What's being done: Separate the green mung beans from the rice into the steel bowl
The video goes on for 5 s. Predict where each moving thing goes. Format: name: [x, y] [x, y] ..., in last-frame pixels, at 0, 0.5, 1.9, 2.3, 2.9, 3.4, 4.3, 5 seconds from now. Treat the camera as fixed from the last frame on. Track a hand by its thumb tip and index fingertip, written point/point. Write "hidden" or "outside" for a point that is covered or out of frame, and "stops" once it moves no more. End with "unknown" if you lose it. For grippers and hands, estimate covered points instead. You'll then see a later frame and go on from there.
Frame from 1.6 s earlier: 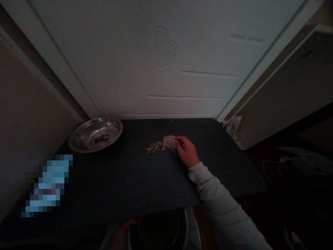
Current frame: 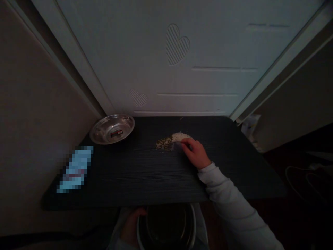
clear plastic scraper: [176, 147] [176, 148] [174, 148] [171, 154] [164, 165] [160, 173] [166, 192] [167, 196]
right hand: [183, 146]/[180, 144] [182, 147]/[179, 146] [180, 150]/[177, 147] [178, 154]/[176, 152] [171, 164]/[172, 162] [167, 172]/[168, 168] [163, 186]/[164, 179] [160, 192]/[164, 183]

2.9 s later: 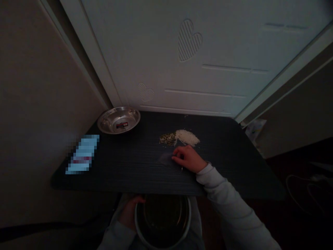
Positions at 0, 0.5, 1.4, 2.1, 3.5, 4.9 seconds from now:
large steel bowl with mung beans: [163, 218] [163, 220] [163, 218] [162, 220] [147, 216] [157, 218]
clear plastic scraper: [166, 159] [161, 166] [166, 184] [166, 187] [160, 185] [184, 134]
left hand: [148, 200]/[150, 194] [148, 200]/[149, 194] [146, 199]/[149, 194] [145, 201]/[152, 193] [134, 205]/[139, 191] [143, 202]/[146, 188]
right hand: [173, 159]/[174, 157] [169, 165]/[170, 161] [164, 178]/[165, 172] [161, 183]/[165, 175] [158, 184]/[163, 176] [189, 133]/[188, 134]

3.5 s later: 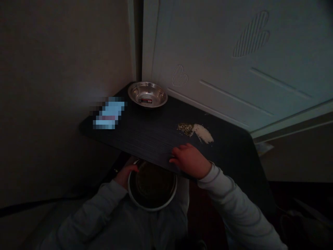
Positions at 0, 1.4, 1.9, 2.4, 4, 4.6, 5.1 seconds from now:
large steel bowl with mung beans: [152, 184] [160, 189] stops
clear plastic scraper: [172, 163] [204, 128] [198, 130] [186, 137] [182, 141] [172, 142] [181, 139]
left hand: [144, 171]/[149, 162] [152, 172]/[155, 163] [150, 172]/[153, 165] [150, 173]/[154, 168] [149, 172]/[151, 165] [151, 172]/[155, 164] [150, 173]/[155, 166]
right hand: [171, 161]/[175, 157] [210, 129]/[208, 130] [203, 132]/[200, 131] [192, 137]/[190, 137] [187, 140]/[186, 140] [178, 142]/[176, 140] [189, 141]/[185, 139]

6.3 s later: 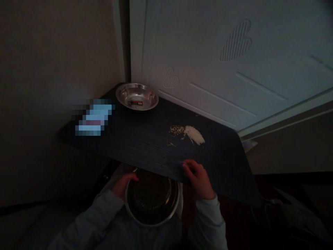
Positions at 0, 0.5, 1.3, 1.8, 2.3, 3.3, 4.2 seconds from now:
clear plastic scraper: [177, 168] [184, 178] [182, 170] [173, 168] [171, 173] [162, 165] [185, 146]
right hand: [183, 166]/[182, 164] [193, 179]/[190, 176] [188, 169]/[185, 165] [181, 167]/[178, 165] [179, 174]/[177, 170] [167, 163]/[166, 161] [192, 147]/[190, 144]

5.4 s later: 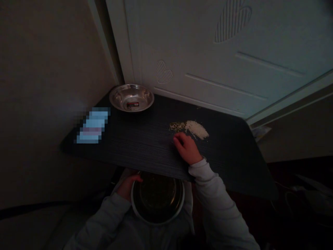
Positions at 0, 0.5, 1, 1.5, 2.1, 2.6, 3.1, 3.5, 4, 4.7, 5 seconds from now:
clear plastic scraper: [171, 142] [171, 143] [167, 147] [164, 150] [159, 157] [163, 153] [171, 156] [161, 162] [158, 167] [178, 149] [173, 150]
right hand: [175, 139]/[173, 139] [176, 140]/[174, 141] [173, 143]/[171, 144] [168, 147]/[167, 146] [162, 157]/[161, 154] [168, 153]/[166, 150] [177, 157]/[177, 155] [167, 161]/[167, 159] [163, 164]/[162, 161] [186, 152]/[184, 143] [182, 154]/[180, 144]

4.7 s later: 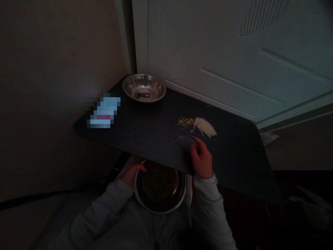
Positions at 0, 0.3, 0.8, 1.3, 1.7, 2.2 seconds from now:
clear plastic scraper: [185, 143] [181, 143] [181, 144] [183, 144] [186, 142] [178, 139]
right hand: [193, 147]/[193, 138] [190, 148]/[189, 139] [188, 149]/[186, 139] [191, 149]/[189, 140] [193, 148]/[191, 139] [185, 144]/[184, 136]

